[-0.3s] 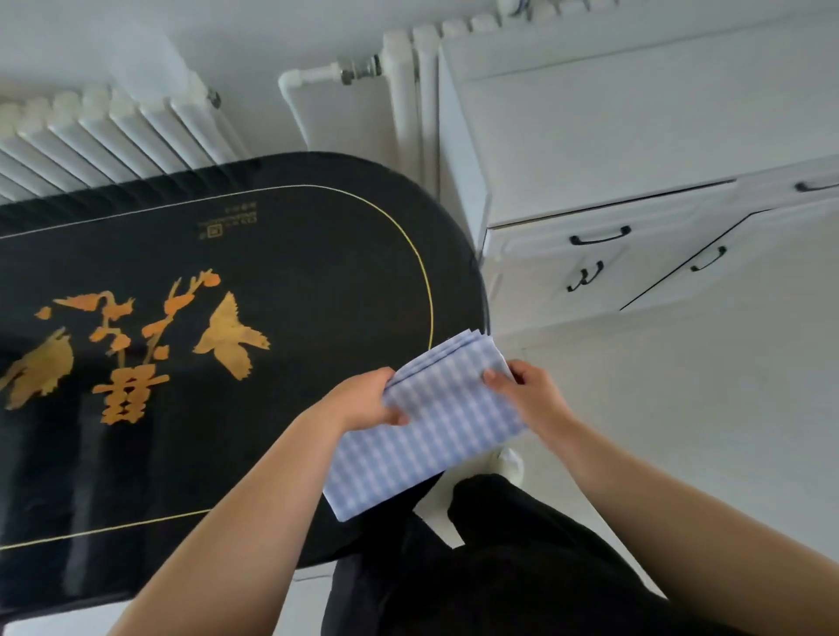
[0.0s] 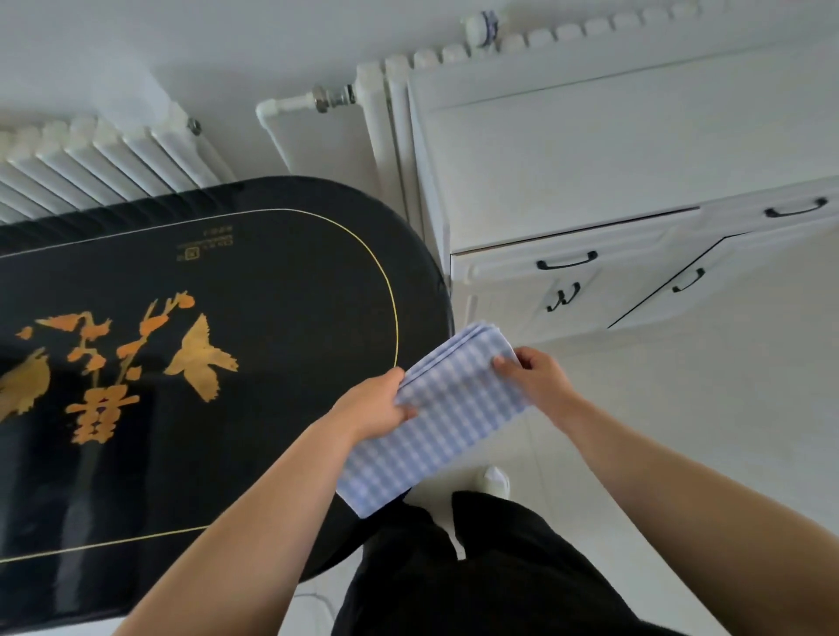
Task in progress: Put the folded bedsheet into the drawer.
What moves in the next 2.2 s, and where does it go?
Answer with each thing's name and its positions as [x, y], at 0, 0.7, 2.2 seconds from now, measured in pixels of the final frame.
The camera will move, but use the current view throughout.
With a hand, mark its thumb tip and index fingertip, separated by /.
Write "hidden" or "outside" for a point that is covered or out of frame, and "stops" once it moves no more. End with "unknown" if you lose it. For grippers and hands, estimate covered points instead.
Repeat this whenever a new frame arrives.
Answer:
folded blue checked bedsheet: [427, 420] [423, 388] [575, 290]
white drawer with black handle: [569, 257] [573, 258] [591, 347]
left hand: [416, 409]/[398, 397] [407, 377]/[394, 383] [555, 305]/[553, 281]
right hand: [492, 358]/[497, 367] [558, 257]/[554, 260] [589, 383]/[588, 362]

